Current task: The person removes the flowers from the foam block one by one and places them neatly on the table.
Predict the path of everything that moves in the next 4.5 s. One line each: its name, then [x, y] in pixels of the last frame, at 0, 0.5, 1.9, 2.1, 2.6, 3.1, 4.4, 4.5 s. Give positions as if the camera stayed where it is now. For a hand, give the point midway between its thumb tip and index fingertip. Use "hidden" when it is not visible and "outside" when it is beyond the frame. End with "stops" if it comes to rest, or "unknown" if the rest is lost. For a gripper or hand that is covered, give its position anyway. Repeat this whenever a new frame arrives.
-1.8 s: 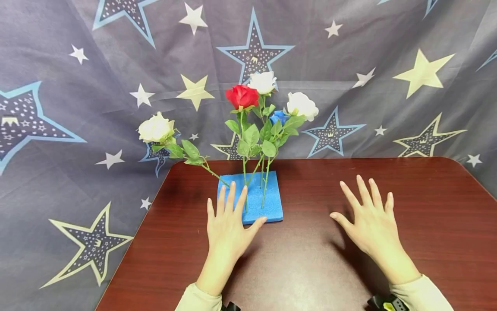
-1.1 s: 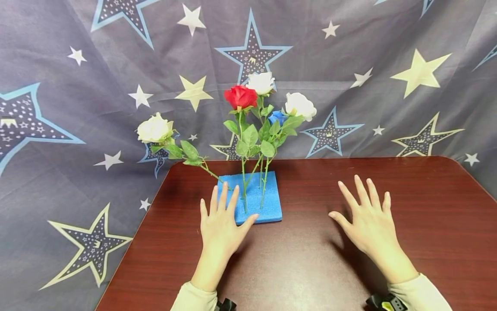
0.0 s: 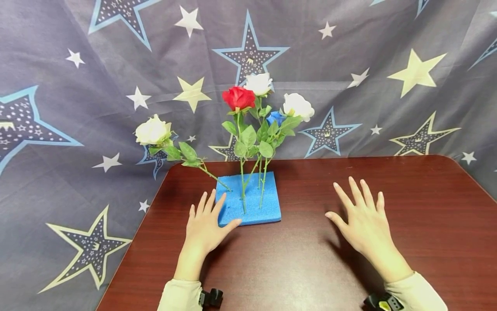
right hand: [324, 198] [321, 198] [311, 201] [303, 200] [278, 198] [270, 193] [255, 195] [255, 195]

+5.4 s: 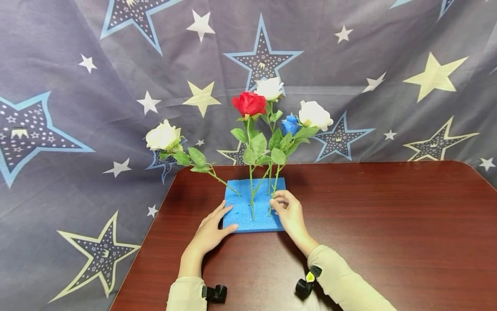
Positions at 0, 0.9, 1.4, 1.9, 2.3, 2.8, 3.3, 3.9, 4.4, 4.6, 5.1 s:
blue artificial rose: [279, 167] [279, 165] [283, 166] [289, 169] [294, 172] [297, 177] [299, 180] [304, 184] [306, 193] stops
right hand: [266, 199] [267, 195] [273, 198] [282, 202] [288, 205] [292, 208] [296, 211] [304, 214] stops

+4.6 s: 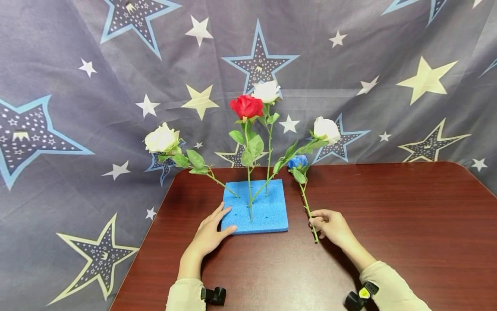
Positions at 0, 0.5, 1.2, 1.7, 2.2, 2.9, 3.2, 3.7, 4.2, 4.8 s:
right hand: [304, 217] [304, 217] [302, 216] [292, 214] [281, 211] [260, 209] [255, 207] [248, 208] stops

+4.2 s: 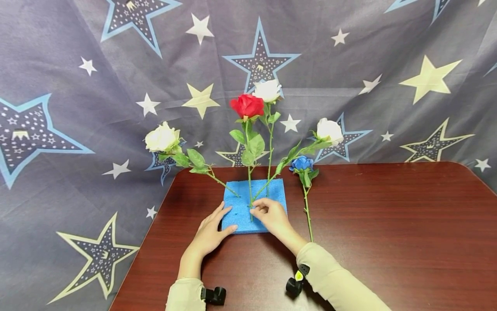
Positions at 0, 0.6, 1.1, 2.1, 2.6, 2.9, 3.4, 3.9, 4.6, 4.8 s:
red artificial rose: [248, 157] [250, 157] [250, 157] [255, 153] [250, 152] [250, 155] [253, 159] [259, 166] [271, 172] [278, 175]
right hand: [246, 208] [245, 209] [245, 209] [246, 204] [246, 205] [252, 208] [263, 211] [274, 217] [294, 223] [302, 223]

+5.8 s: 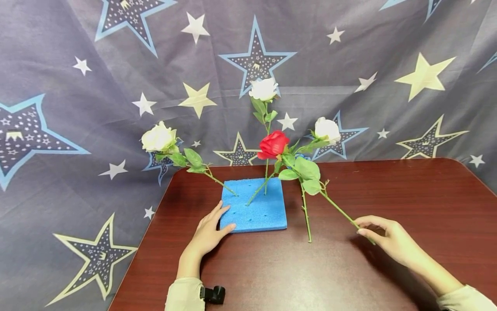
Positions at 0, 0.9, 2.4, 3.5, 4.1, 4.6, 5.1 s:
red artificial rose: [318, 188] [351, 202] [370, 206] [351, 206] [342, 206] stops
right hand: [350, 226] [388, 238] [396, 242] [369, 239] [356, 240] [355, 239] [351, 231]

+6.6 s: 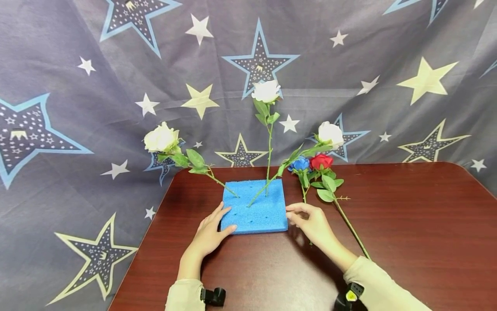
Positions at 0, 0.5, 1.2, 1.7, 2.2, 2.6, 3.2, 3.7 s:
right hand: [282, 212] [270, 205] [257, 199] [255, 195] [251, 194] stops

